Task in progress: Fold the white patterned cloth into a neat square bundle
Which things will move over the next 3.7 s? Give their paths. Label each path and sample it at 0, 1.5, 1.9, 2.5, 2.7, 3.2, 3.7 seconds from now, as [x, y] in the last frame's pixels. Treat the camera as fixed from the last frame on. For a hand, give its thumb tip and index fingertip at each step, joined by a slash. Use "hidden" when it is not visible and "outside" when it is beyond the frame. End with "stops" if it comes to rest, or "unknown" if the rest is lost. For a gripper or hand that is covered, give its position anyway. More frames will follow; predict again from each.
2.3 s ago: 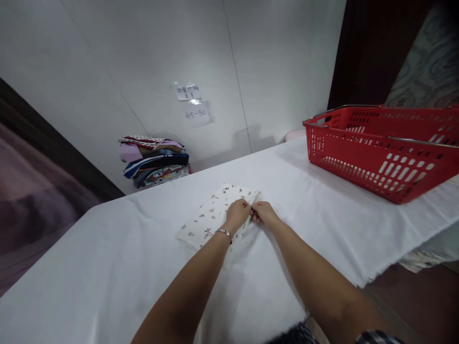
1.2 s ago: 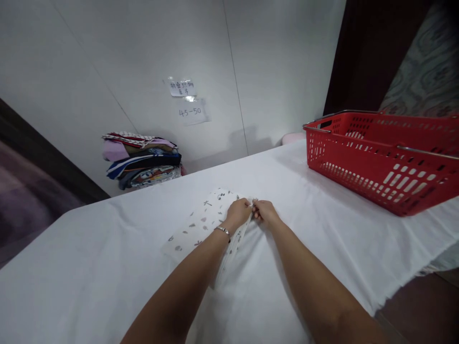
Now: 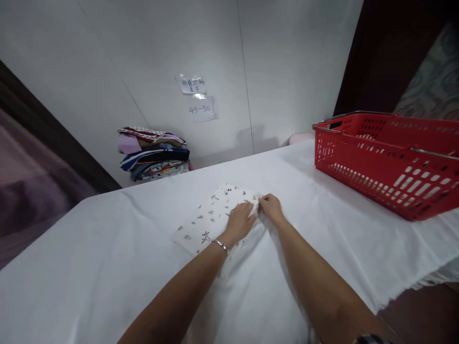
white patterned cloth: [217, 221] [220, 226] [224, 225] [219, 233] [217, 235] stops
left hand: [255, 214]/[256, 206] [206, 256]/[187, 244] [185, 245]/[170, 235] [184, 259]/[171, 243] [182, 261]/[172, 244] [171, 291]/[185, 267] [168, 285]/[187, 262]
right hand: [260, 200]/[260, 201] [253, 204]/[253, 193] unknown

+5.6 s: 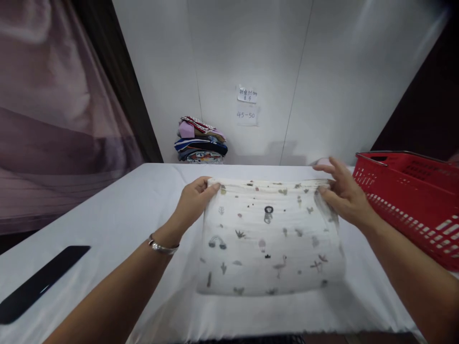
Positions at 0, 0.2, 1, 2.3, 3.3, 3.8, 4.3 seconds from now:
white patterned cloth: [271, 237] [261, 241] [259, 245] [258, 246] [258, 244] [259, 245] [255, 239]
right hand: [320, 191]/[327, 162] [291, 201]/[290, 185] [278, 211]/[279, 207] [284, 211]/[285, 210] [285, 205]/[286, 208] [284, 206]/[285, 208] [251, 232]/[251, 210]

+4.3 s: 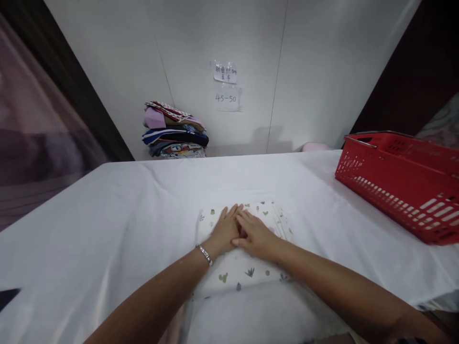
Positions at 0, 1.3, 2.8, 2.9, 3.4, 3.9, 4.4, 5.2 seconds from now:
left hand: [246, 231]/[249, 213] [247, 240]/[240, 219] stops
right hand: [238, 238]/[237, 211] [276, 202]/[274, 195] [281, 217]/[283, 218] [281, 216]/[282, 218] [277, 212]/[281, 218] [276, 209]/[280, 217] [251, 228]/[254, 206] [251, 223]/[258, 205]

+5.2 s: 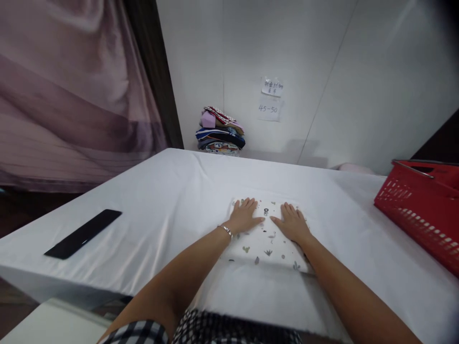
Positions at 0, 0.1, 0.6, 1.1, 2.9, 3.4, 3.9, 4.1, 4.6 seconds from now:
white patterned cloth: [268, 233] [268, 232] [265, 230] [266, 231] [271, 226] [295, 208] [285, 211] [262, 213] [258, 211]
left hand: [263, 218]/[258, 202] [259, 216]/[253, 200] [236, 206]/[232, 200] [238, 207]/[232, 211] [237, 204]/[233, 198] [256, 210]/[252, 208] [261, 202]/[257, 197] [238, 189]/[234, 184] [244, 228]/[246, 221]

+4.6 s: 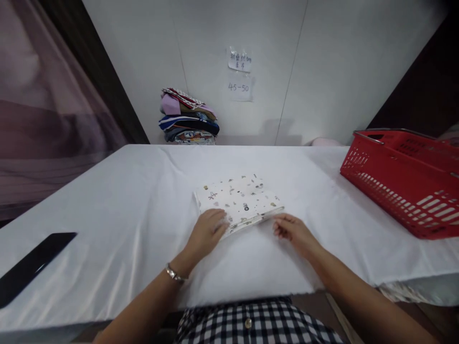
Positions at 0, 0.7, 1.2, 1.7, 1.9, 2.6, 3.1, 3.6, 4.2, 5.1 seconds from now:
left hand: [225, 222]/[226, 213] [228, 234]/[230, 222] [263, 213]/[263, 209] [278, 203]/[277, 204] [277, 203]/[277, 206] [277, 202]/[280, 196] [277, 202]/[280, 195] [278, 202]/[281, 198] [277, 203]/[280, 205] [282, 202]/[284, 204]
right hand: [277, 220]/[275, 219] [285, 197]/[281, 202] [281, 208]/[279, 202] [282, 207]/[284, 205] [281, 207]/[283, 205] [281, 207]/[284, 209] [284, 203]/[282, 204] [283, 204]/[280, 206] [283, 204]/[281, 206] [286, 207]/[282, 208]

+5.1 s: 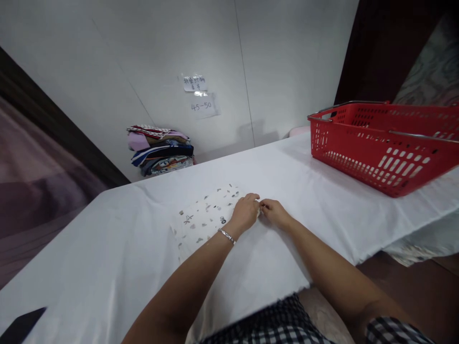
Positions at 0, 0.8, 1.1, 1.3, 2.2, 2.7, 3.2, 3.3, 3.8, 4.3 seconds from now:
left hand: [256, 206]/[260, 207] [253, 214]/[256, 203] [256, 211]/[257, 208] [256, 209]/[256, 209] [255, 209]/[255, 210] [251, 214]/[254, 205] [245, 221]/[250, 215] [242, 223]/[248, 218] [238, 228]/[245, 219] [240, 230]/[245, 219]

